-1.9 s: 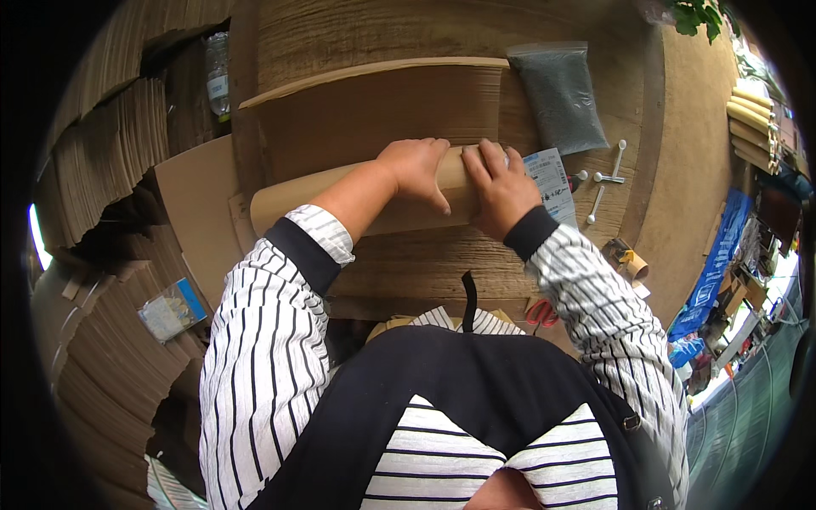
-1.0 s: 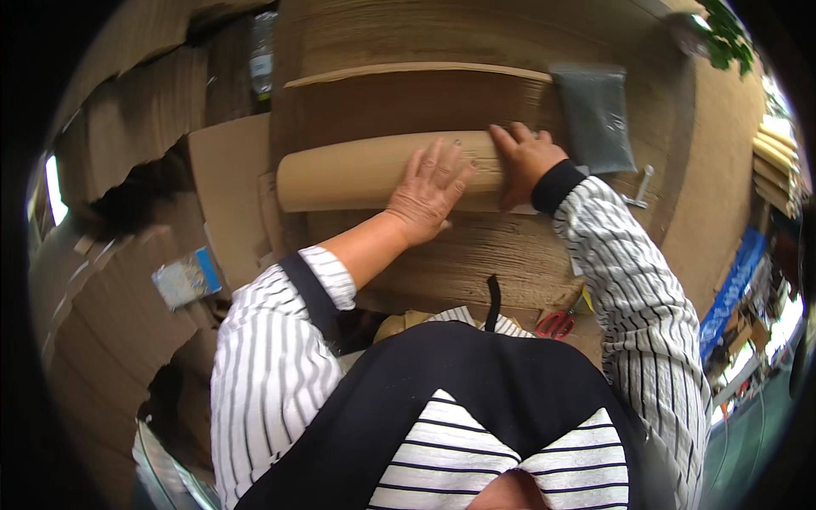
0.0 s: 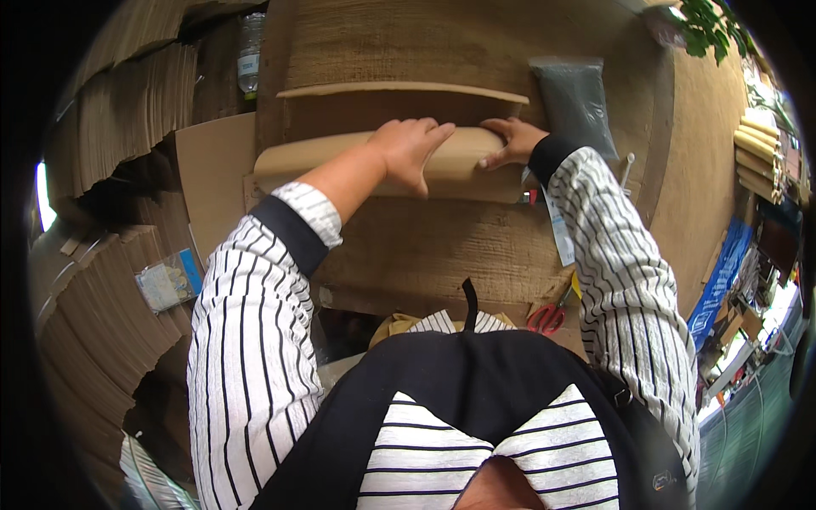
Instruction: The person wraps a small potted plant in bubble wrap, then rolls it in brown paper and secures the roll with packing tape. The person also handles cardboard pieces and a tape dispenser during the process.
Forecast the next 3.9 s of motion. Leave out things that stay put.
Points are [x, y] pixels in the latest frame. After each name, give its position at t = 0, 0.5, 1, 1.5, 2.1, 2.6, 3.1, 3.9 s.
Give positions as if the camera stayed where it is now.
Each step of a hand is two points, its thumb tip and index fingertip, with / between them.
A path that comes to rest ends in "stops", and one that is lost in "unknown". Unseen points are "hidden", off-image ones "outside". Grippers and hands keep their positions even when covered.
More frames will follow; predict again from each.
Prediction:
brown cardboard sheet roll: [389, 153] [369, 203] [369, 169] [397, 163] [435, 152] [398, 182] [418, 206] [429, 216]
bubble-wrapped potted plant: hidden hidden hidden hidden hidden hidden [528, 200] [517, 233]
left hand: [421, 188]/[450, 125] [417, 241]/[447, 183] [428, 223]/[455, 168] [459, 225]/[480, 183] [504, 213]/[524, 174] [455, 224]/[477, 160] [448, 246]/[479, 186] [447, 257]/[478, 214]
right hand: [480, 167]/[483, 124] [476, 249]/[470, 180] [494, 225]/[482, 159] [535, 222]/[515, 155] [547, 233]/[537, 158] [504, 233]/[502, 166] [492, 239]/[488, 202] [548, 203]/[569, 177]

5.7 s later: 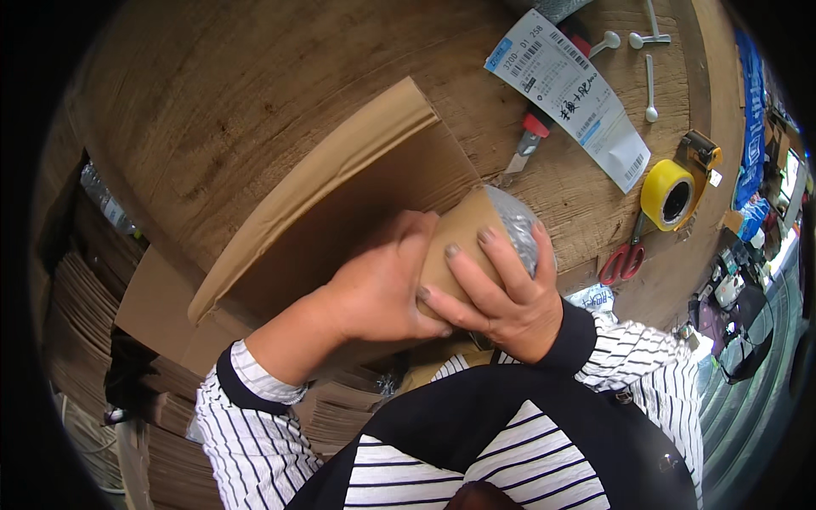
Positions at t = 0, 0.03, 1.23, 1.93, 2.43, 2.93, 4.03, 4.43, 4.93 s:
brown cardboard sheet roll: [421, 274] [423, 274] [343, 294] [304, 272] [295, 245] [291, 216] [316, 234] [310, 262] [305, 251]
bubble-wrapped potted plant: [516, 227] [519, 229] [515, 196] [495, 133] [485, 117] [473, 83] [471, 129] [483, 138] [478, 135]
left hand: [441, 314]/[434, 214] [443, 313]/[438, 217] [407, 299]/[379, 224] [391, 272]/[340, 195] [355, 255]/[317, 147] [298, 116]/[289, 91] [349, 242]/[311, 173] [362, 244]/[326, 184] [319, 172]/[312, 177]
right hand: [470, 295]/[434, 288] [468, 294]/[435, 290] [438, 268]/[401, 242] [449, 250]/[363, 166] [398, 208]/[321, 163] [407, 216]/[309, 133] [453, 269]/[486, 211] [415, 246]/[376, 225] [393, 218]/[349, 201]

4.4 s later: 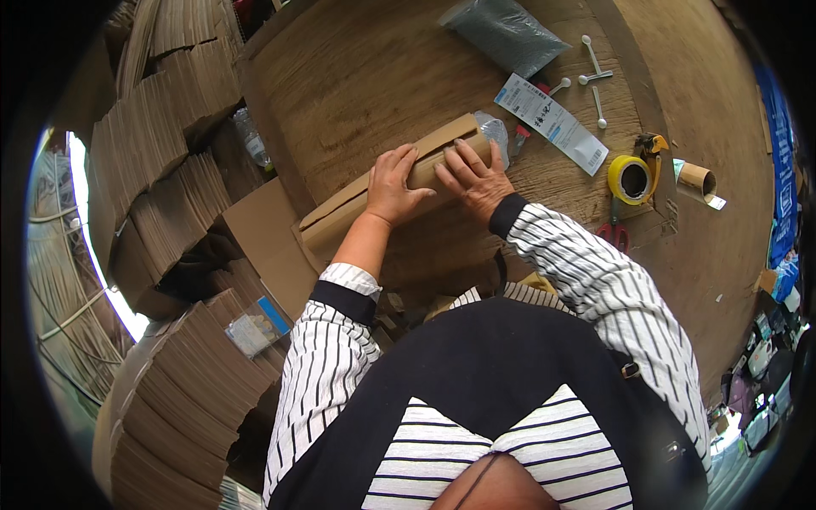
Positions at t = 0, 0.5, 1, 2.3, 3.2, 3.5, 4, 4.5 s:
brown cardboard sheet roll: [399, 189] [397, 183] [386, 196] [418, 194] [424, 221] [427, 223] [429, 219] [414, 227]
bubble-wrapped potted plant: [495, 138] [493, 137] [495, 136] [467, 125] [498, 167] [503, 174] [504, 171] hidden
left hand: [429, 193]/[417, 152] [414, 147]/[410, 149] [420, 147]/[417, 147] [435, 211]/[411, 175] [455, 243]/[443, 215] [460, 248]/[449, 224] [457, 243]/[448, 214] [469, 224]/[456, 193]
right hand: [457, 191]/[438, 168] [448, 175]/[428, 157] [452, 173]/[432, 154] [459, 131]/[463, 114] [492, 153]/[485, 152] [504, 162]/[492, 156] [498, 156]/[492, 152] [499, 204]/[462, 165]

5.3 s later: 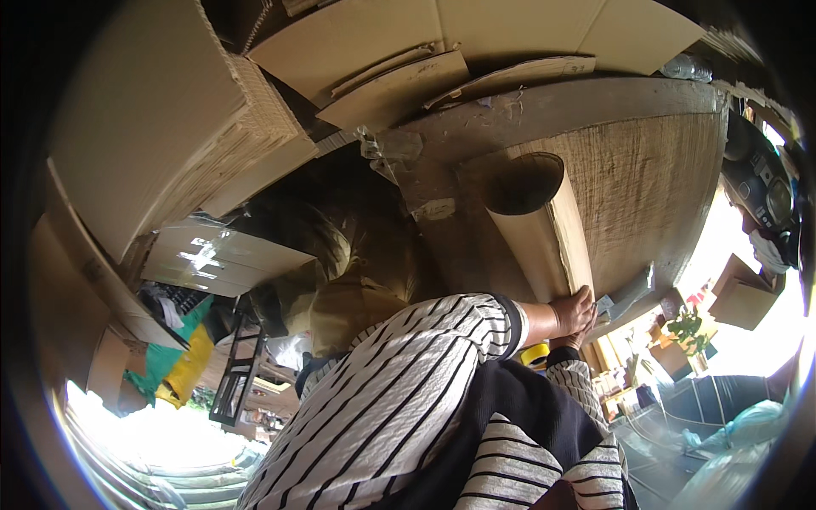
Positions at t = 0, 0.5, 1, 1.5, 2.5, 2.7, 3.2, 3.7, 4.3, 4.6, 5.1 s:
brown cardboard sheet roll: [542, 249] [529, 233] [523, 238] [530, 253] [564, 259] [570, 256] [565, 265] [615, 335] [608, 375] [606, 387] [603, 382]
bubble-wrapped potted plant: hidden hidden [563, 306] [532, 308] [549, 296] [554, 296] [573, 311] [630, 353] [597, 412] [597, 433] [590, 431]
left hand: [578, 318]/[583, 307] [574, 310]/[573, 303] [534, 296]/[567, 293] [509, 293]/[546, 291] [543, 276]/[583, 262] [555, 271]/[583, 248] [559, 292]/[589, 261] [594, 348]/[645, 322] [545, 371]/[604, 352] [540, 367]/[583, 353] [544, 370]/[586, 354]
right hand: [557, 311]/[575, 293] [562, 320]/[586, 321] [560, 297]/[548, 285] [537, 295]/[531, 281] [549, 296]/[544, 283] [528, 300]/[519, 278] [554, 312]/[553, 290] [595, 365]/[609, 343] [640, 441]/[628, 389] [646, 457]/[656, 392] [624, 439]/[647, 398]

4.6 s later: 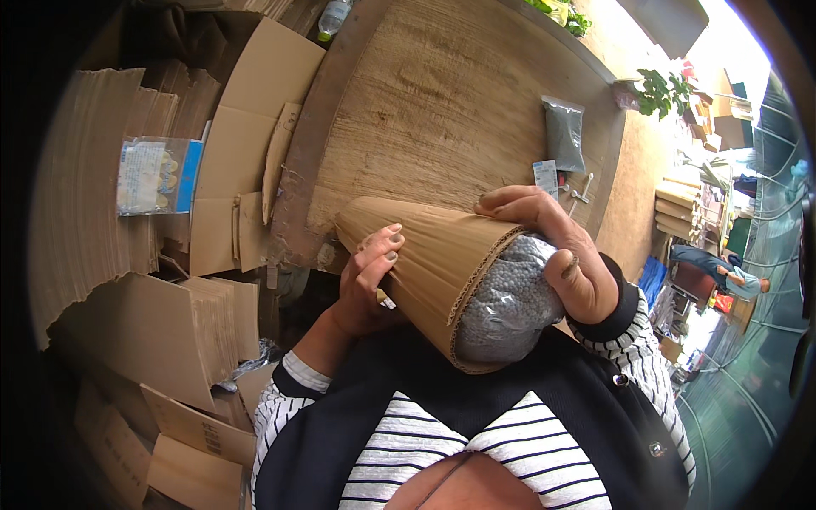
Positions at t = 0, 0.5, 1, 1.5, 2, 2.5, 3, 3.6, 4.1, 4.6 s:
brown cardboard sheet roll: [427, 261] [433, 258] [448, 256] [453, 254] [471, 242] [460, 249] [426, 241] [414, 233] [478, 241] [428, 247]
bubble-wrapped potted plant: [507, 300] [504, 304] [513, 298] [520, 295] [559, 271] [523, 260] [506, 254] hidden hidden hidden
left hand: [426, 293]/[394, 259] [427, 292]/[401, 256] [435, 290]/[412, 254] [437, 287]/[419, 252] [467, 282]/[462, 231] [502, 283]/[526, 247] [460, 271]/[476, 236] [498, 262]/[501, 242] [550, 259]/[550, 247] [501, 262]/[507, 244]
right hand: [552, 273]/[505, 198] [511, 281]/[506, 214] [514, 282]/[519, 200] [541, 253]/[530, 214] [572, 239]/[569, 205] [544, 271]/[530, 265] [497, 260]/[501, 247] [494, 275]/[498, 232] [524, 245]/[525, 233] [499, 276]/[507, 239]

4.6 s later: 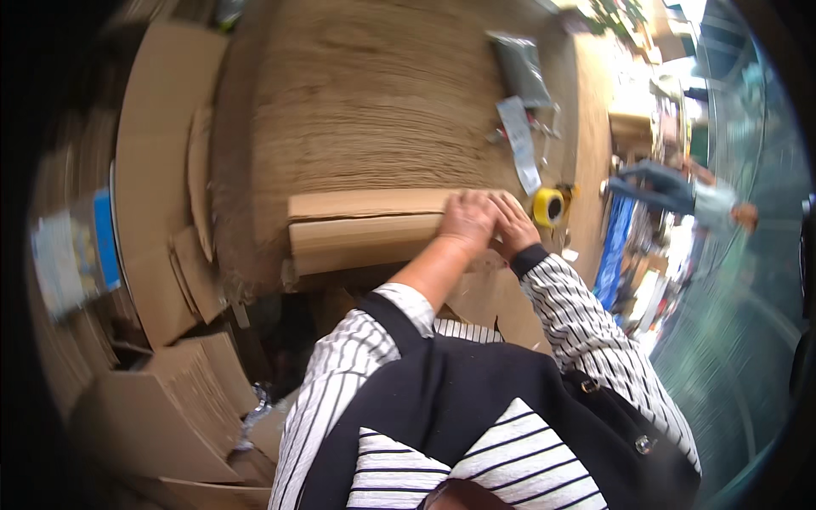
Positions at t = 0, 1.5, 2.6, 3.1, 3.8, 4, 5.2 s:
brown cardboard sheet roll: [402, 227] [405, 227] [407, 225] [420, 218] [424, 229] [424, 224] [428, 165]
bubble-wrapped potted plant: hidden hidden hidden [502, 214] [489, 210] [488, 209] [488, 172]
yellow tape dispenser: [551, 205] [480, 227] [485, 276] [456, 267] [464, 330] [440, 311] [443, 258]
left hand: [487, 227]/[491, 206] [459, 235]/[473, 217] [452, 229]/[466, 211] [444, 232]/[461, 194] [433, 242]/[454, 183] [433, 237]/[451, 181] [431, 181]/[456, 123]
right hand: [487, 242]/[488, 201] [499, 231]/[510, 205] [499, 287]/[512, 254] [464, 295]/[481, 266] [470, 363]/[494, 335] [444, 338]/[464, 311] [451, 289]/[470, 259]

